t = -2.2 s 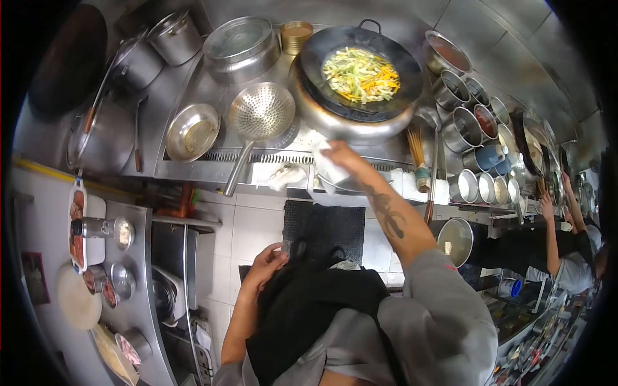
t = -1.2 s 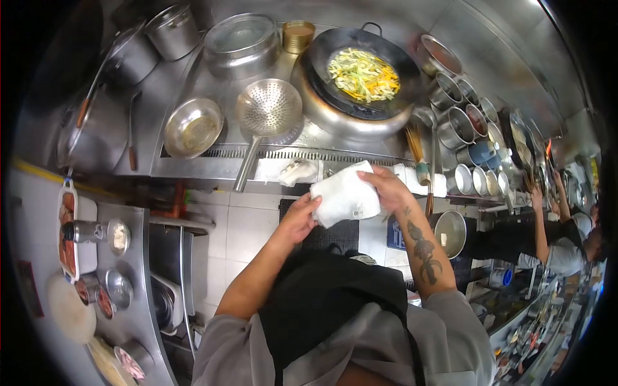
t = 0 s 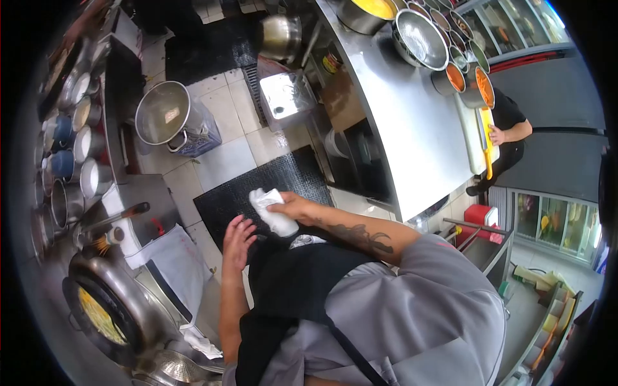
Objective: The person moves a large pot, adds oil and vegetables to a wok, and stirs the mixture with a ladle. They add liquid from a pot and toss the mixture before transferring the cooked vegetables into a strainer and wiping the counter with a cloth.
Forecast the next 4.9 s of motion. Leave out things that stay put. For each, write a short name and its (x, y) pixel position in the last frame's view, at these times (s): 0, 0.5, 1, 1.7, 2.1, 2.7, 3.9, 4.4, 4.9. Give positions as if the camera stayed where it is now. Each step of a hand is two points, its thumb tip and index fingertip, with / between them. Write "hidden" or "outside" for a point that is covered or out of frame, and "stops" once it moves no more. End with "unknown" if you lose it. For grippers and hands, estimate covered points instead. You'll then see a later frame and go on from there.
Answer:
folded white cloth: (272, 211) (362, 181) (372, 179) hidden hidden hidden hidden hidden hidden
crumpled white rag: (198, 340) (198, 340) (198, 340) (198, 340) (198, 340) (198, 340) (198, 354) (212, 380) outside
long metal ladle: (108, 221) (108, 221) (108, 221) (108, 221) (108, 221) (98, 220) (92, 303) (81, 292) (95, 321)
left hand: (241, 225)/(242, 217) (261, 229)/(258, 225) (243, 266)/(240, 264) (245, 284)/(240, 282) (229, 285)/(215, 282) (224, 377)/outside (195, 356)/(192, 357) (206, 384)/(203, 380) outside
right hand: (267, 209)/(261, 205) (367, 180)/(372, 179) (372, 174)/(374, 171) (373, 172)/(378, 171) (311, 180)/(311, 173) (138, 211)/(134, 202) (98, 298)/(97, 295) (99, 292)/(96, 290) (104, 322)/(101, 319)

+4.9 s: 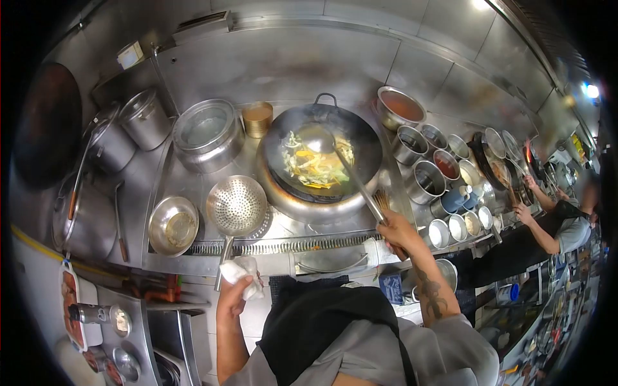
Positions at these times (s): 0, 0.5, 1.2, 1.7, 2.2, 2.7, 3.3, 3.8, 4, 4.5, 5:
crumpled white rag: (242, 274) (239, 279) (245, 284) (247, 281) (255, 267) (274, 260) (259, 262) (259, 259) (265, 263) (252, 277) (255, 276)
long metal ladle: (355, 179) (358, 181) (364, 181) (347, 167) (366, 182) (356, 185) (381, 177) (389, 184) (381, 169) (364, 171) (354, 176)
left hand: (251, 278)/(247, 264) (248, 280)/(244, 269) (253, 287)/(248, 275) (256, 286)/(250, 273) (263, 275)/(253, 261) (274, 269)/(264, 256) (264, 271)/(254, 257) (262, 268)/(256, 252) (270, 268)/(266, 251) (256, 273)/(255, 267) (262, 271)/(260, 265)
right hand: (377, 226)/(376, 218) (374, 223)/(371, 217) (378, 221)/(377, 217) (357, 200)/(356, 200) (373, 220)/(373, 218) (378, 228)/(377, 223) (406, 229)/(405, 213) (428, 219)/(423, 207) (398, 217)/(399, 206) (383, 224)/(381, 215) (373, 221)/(372, 216)

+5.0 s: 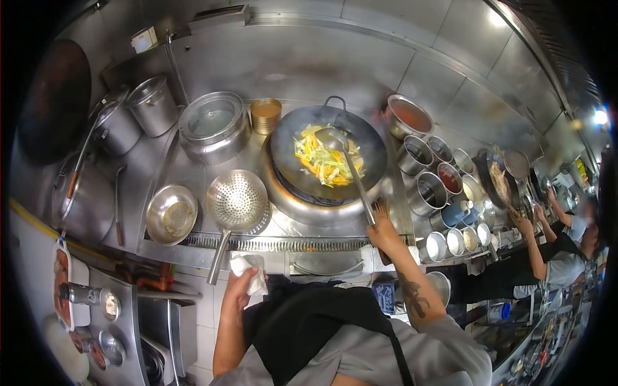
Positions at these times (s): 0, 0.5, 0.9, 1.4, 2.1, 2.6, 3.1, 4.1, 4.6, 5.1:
long metal ladle: (357, 181) (365, 167) (357, 183) (367, 187) (367, 187) (365, 189) (369, 181) (376, 191) (356, 188) (371, 192)
right hand: (372, 228)/(372, 223) (368, 194)/(369, 196) (372, 211)/(372, 213) (378, 223)/(376, 219) (381, 232)/(377, 225) (379, 226)/(377, 219) (376, 215)/(375, 213) (380, 227)/(378, 225) (371, 230)/(367, 219) (379, 227)/(379, 220)

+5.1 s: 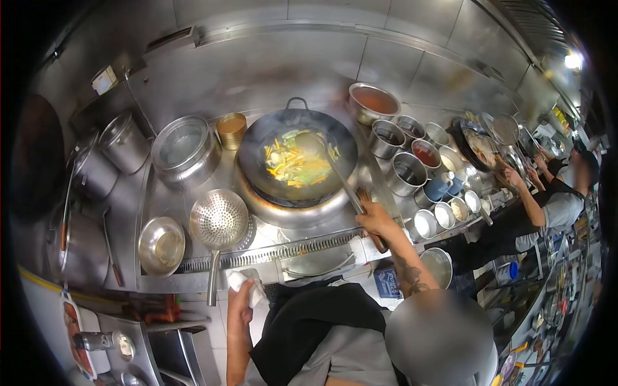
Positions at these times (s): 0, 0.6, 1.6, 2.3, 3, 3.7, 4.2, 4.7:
crumpled white rag: (246, 286) (256, 278) (259, 283) (312, 261) (283, 262) (290, 256) (286, 260) (277, 267)
long metal ladle: (344, 184) (350, 183) (331, 178) (362, 212) (358, 197) (357, 196) stops
left hand: (250, 280)/(248, 275) (259, 273)/(258, 269) (264, 273)/(261, 270) (316, 250)/(319, 258) (289, 249)/(293, 253) (294, 250)/(295, 250) (290, 245)/(295, 252) (280, 259)/(281, 255)
right hand: (359, 217)/(358, 211) (364, 222)/(365, 215) (345, 211)/(341, 206) (369, 255)/(368, 250) (358, 239)/(359, 235) (359, 237)/(358, 234) (358, 233)/(359, 228) (363, 223)/(363, 213)

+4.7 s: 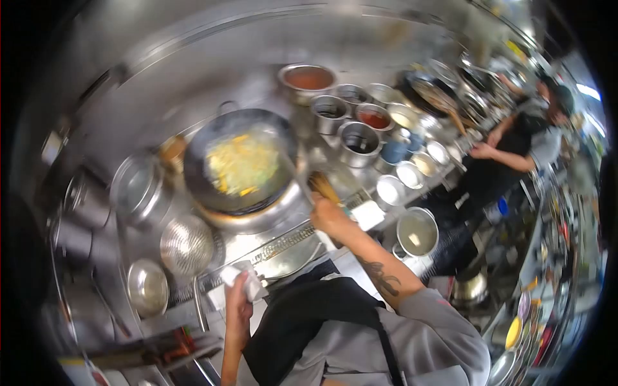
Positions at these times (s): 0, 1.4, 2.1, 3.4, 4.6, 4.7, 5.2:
crumpled white rag: (243, 281) (224, 303) (227, 306) (233, 299) stops
long metal ladle: (299, 181) (261, 195) (291, 190) (281, 194) (280, 165) (279, 160) (280, 173)
left hand: (243, 272)/(244, 268) (223, 297)/(222, 292) (226, 301)/(225, 296) (233, 292)/(233, 289) stops
right hand: (317, 211)/(314, 201) (296, 224)/(290, 217) (333, 226)/(326, 210) (319, 232)/(313, 217) (306, 208)/(303, 200) stops

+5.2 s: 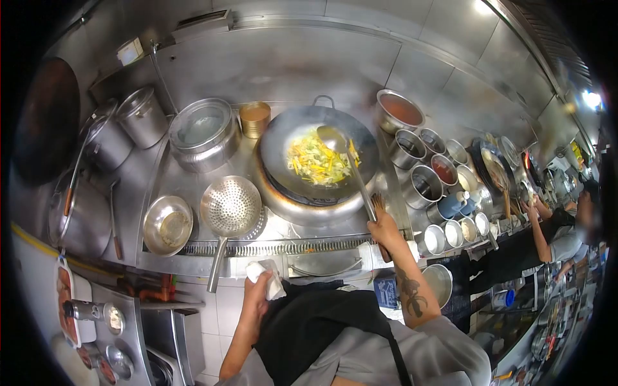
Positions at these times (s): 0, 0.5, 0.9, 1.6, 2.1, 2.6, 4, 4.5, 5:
crumpled white rag: (266, 277) (264, 278) (255, 277) (257, 275) (261, 275) (254, 272) (258, 274) (285, 256) (317, 202)
long metal ladle: (359, 182) (350, 188) (351, 189) (360, 195) (344, 200) (341, 195) (354, 190) (356, 185) (370, 184)
left hand: (268, 271)/(267, 267) (267, 272)/(267, 268) (259, 272)/(257, 266) (263, 271)/(260, 265) (265, 270)/(263, 266) (260, 267)/(258, 261) (265, 268)/(263, 264) (266, 239)/(286, 239) (320, 192)/(321, 193)
right hand: (370, 222)/(371, 216) (368, 225)/(367, 221) (370, 230)/(368, 227) (382, 249)/(382, 234) (371, 248)/(373, 234) (364, 250)/(367, 234) (375, 237)/(377, 223) (365, 220)/(365, 217) (379, 241)/(383, 231)

